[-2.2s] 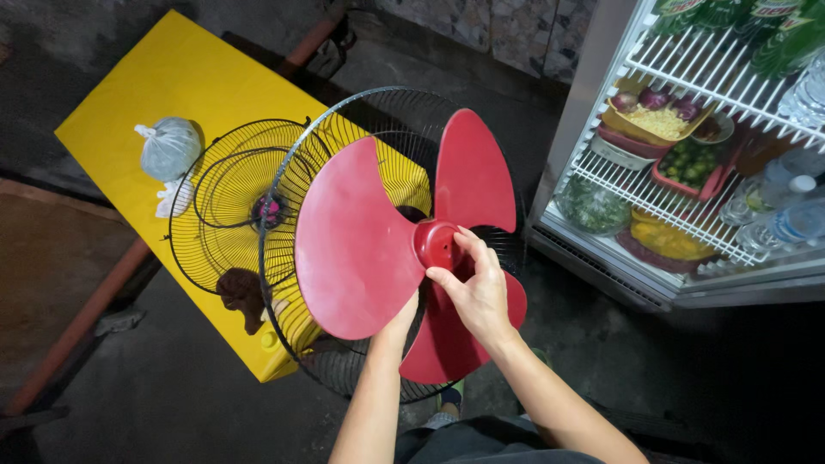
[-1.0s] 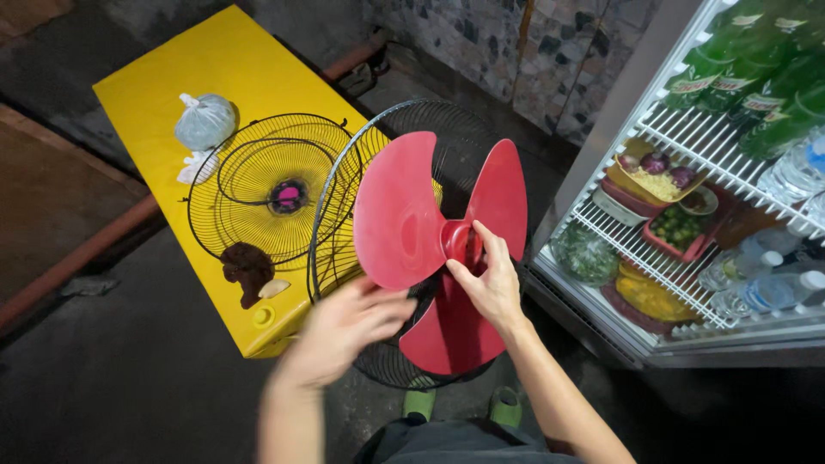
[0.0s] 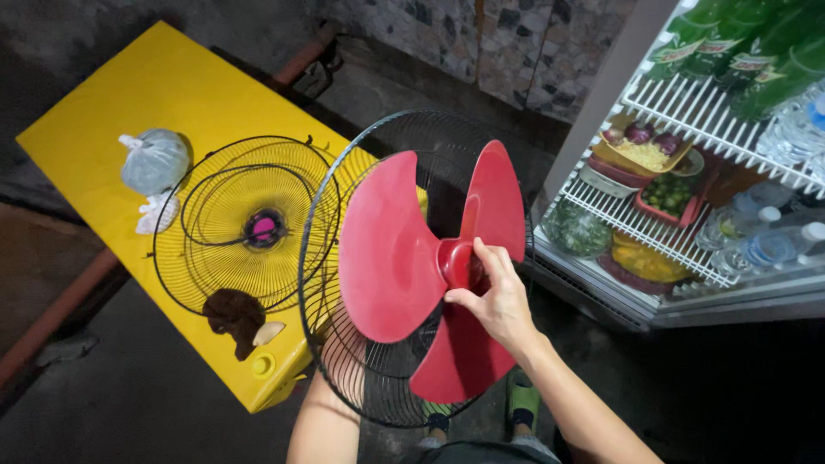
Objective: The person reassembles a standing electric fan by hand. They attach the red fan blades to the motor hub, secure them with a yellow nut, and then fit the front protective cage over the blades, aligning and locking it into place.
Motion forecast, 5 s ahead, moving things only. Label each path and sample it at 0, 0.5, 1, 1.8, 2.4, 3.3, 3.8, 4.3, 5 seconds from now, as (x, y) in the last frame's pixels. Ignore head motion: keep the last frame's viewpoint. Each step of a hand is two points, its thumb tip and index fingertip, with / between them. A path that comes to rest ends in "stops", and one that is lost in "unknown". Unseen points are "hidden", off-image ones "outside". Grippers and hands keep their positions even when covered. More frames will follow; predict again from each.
red three-blade fan propeller: (455, 263) (460, 267) (455, 274) (462, 270) (464, 272) (505, 248) (623, 270) (654, 288) (634, 301)
standing fan with purple motor and rear cage: (410, 258) (410, 260) (410, 255) (414, 263) (412, 264) (405, 252) (425, 257) (459, 262) (443, 262)
left hand: (394, 249)/(390, 241) (392, 262)/(389, 254) (388, 270)/(385, 263) (405, 254)/(403, 249) (400, 276)/(398, 271) (403, 274)/(403, 268) (329, 277)/(326, 271) (473, 296)/(470, 280) (483, 274)/(480, 270)
right hand: (446, 298)/(477, 239) (443, 295)/(481, 248) (465, 311)/(457, 247) (452, 302)/(488, 247) (454, 300)/(486, 248) (488, 271)/(539, 219) (653, 282)/(598, 304) (719, 292)/(621, 284) (691, 302)/(608, 308)

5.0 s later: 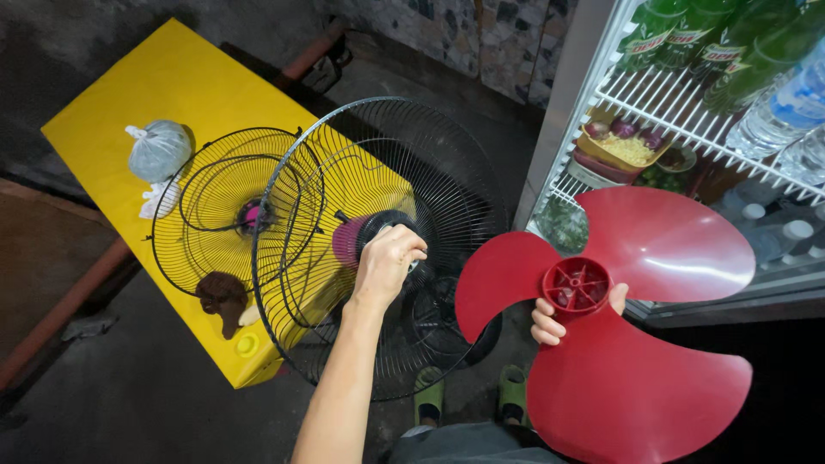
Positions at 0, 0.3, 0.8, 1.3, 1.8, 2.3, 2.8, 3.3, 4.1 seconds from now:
red three-blade fan propeller: (576, 286) (553, 286) (567, 257) (512, 262) (509, 262) (520, 260) (511, 263) (496, 265) (485, 246)
left hand: (423, 253)/(419, 249) (423, 257)/(419, 252) (418, 263)/(418, 251) (415, 260)/(411, 241) (418, 257)/(412, 237) (414, 257)/(408, 234) (414, 262)/(405, 236) (423, 259)/(421, 251) (418, 251)/(420, 246)
right hand: (631, 289)/(551, 293) (605, 285)/(530, 296) (538, 275)/(531, 277) (481, 285)/(541, 242) (486, 298)/(542, 229) (490, 293)/(559, 231) (488, 295)/(525, 264) (492, 278)/(508, 262) (476, 267)/(485, 247)

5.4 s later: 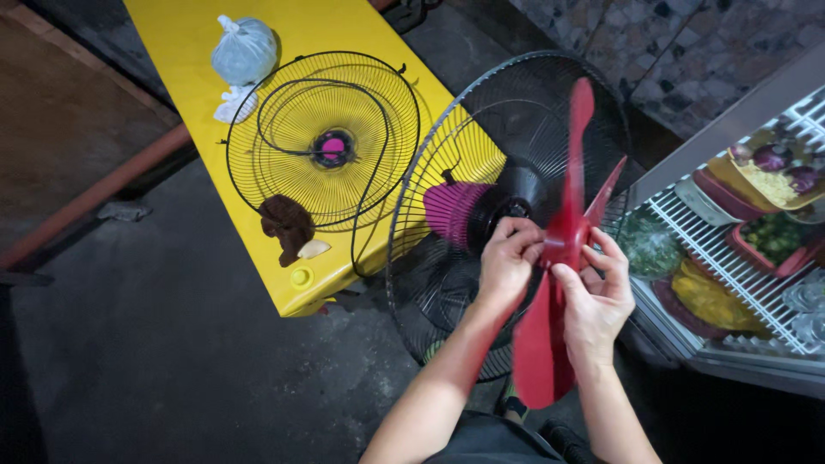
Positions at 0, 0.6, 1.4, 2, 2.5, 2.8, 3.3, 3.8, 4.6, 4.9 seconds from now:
red three-blade fan propeller: (565, 245) (574, 241) (583, 241) (580, 239) (638, 257) (603, 256) (630, 249) (596, 240) (572, 242) (574, 240)
right hand: (557, 267)/(582, 254) (552, 264)/(583, 253) (560, 266)/(587, 255) (555, 267)/(588, 254) (619, 281)/(651, 270) (596, 280)/(614, 267) (632, 276)/(640, 265) (597, 266)/(608, 256) (566, 263)/(588, 252) (563, 267)/(589, 254)

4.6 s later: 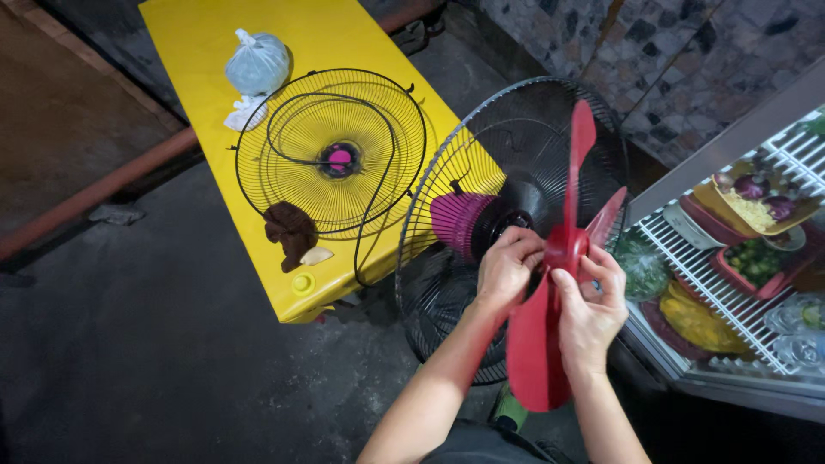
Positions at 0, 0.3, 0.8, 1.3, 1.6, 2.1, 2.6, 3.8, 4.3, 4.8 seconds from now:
red three-blade fan propeller: (565, 251) (564, 250) (561, 248) (555, 248) (554, 246) (556, 242) (546, 236) (533, 240) stops
standing fan with purple motor and rear cage: (499, 228) (503, 226) (499, 227) (488, 225) (489, 226) (510, 229) (478, 219) (485, 222) (471, 223) (476, 224)
left hand: (543, 253)/(544, 245) (540, 256)/(544, 247) (533, 252)/(545, 240) (519, 250)/(525, 245) (517, 253)/(523, 244) (443, 198)/(450, 181) (430, 187)/(433, 187) (451, 196)/(475, 194) (454, 175)/(472, 175) (422, 215)/(410, 213)
right hand: (559, 271)/(579, 261) (557, 275)/(581, 263) (548, 273)/(574, 263) (535, 274)/(567, 259) (537, 274)/(567, 257) (545, 273)/(569, 253) (525, 254)/(572, 219) (515, 257)/(558, 226) (512, 257)/(555, 223) (517, 242)/(544, 220)

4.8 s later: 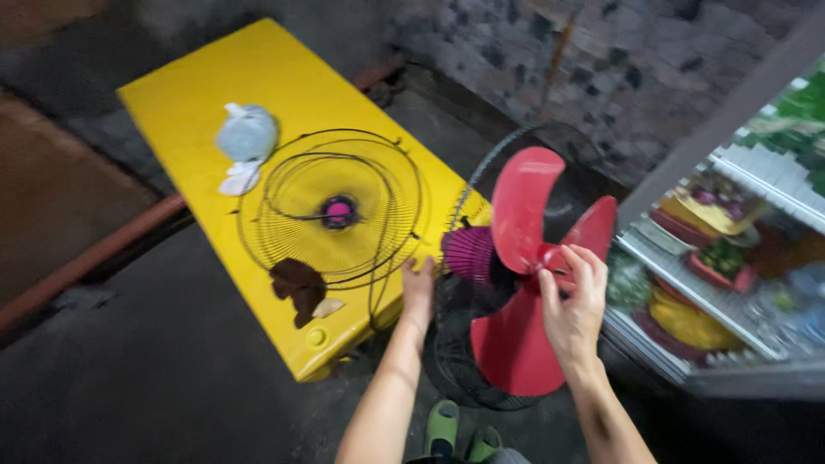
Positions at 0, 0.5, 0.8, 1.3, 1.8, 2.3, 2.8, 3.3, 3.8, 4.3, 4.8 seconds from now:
yellow plastic nut: (317, 336) (317, 336) (317, 336) (317, 336) (317, 336) (317, 336) (319, 334) (323, 330) (564, 352) (609, 322) (639, 313)
black power cord: (391, 196) (378, 201) (362, 203) (287, 196) (357, 202) (380, 199) stops
left hand: (431, 257)/(417, 256) (392, 304)/(381, 302) (352, 297)/(347, 297) (304, 259)/(308, 264) (298, 262)/(300, 265) (311, 306)/(301, 279) (297, 313)/(287, 297) (333, 238)/(341, 213) (518, 371)/(504, 283) (574, 346)/(556, 301) (558, 293)/(529, 269)
right hand: (544, 269)/(565, 246) (504, 303)/(507, 280) (491, 315)/(490, 291) (303, 297)/(297, 278) (338, 307)/(342, 289) (370, 261)/(369, 249) (308, 359)/(296, 331) (301, 352)/(311, 317) (582, 383)/(581, 331) (615, 351)/(624, 315) (639, 332)/(653, 304)

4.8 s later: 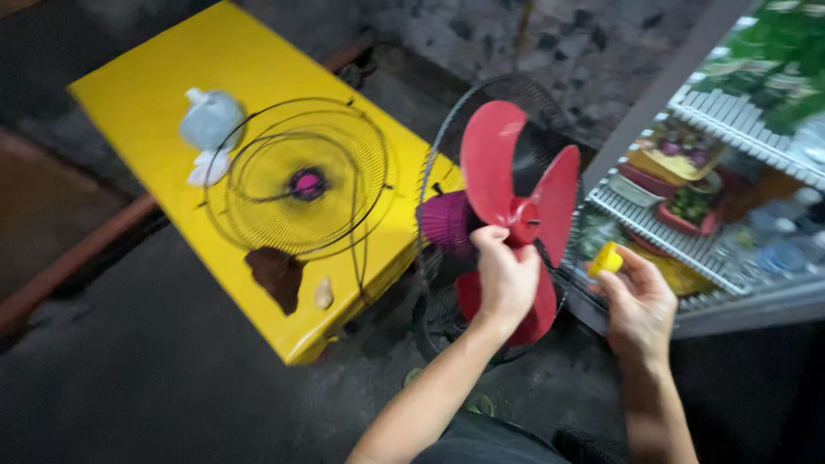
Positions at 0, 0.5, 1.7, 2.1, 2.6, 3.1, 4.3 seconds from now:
yellow plastic nut: (605, 262) (543, 224) (557, 226) (549, 229) stops
left hand: (529, 246)/(500, 226) (507, 227)/(502, 219) (529, 243)/(494, 233) stops
right hand: (603, 275)/(615, 249) (550, 235)/(549, 211) (568, 238)/(566, 213) (561, 240)/(554, 217) (539, 236)/(563, 234) (554, 242)/(554, 215) (553, 242)/(555, 219)

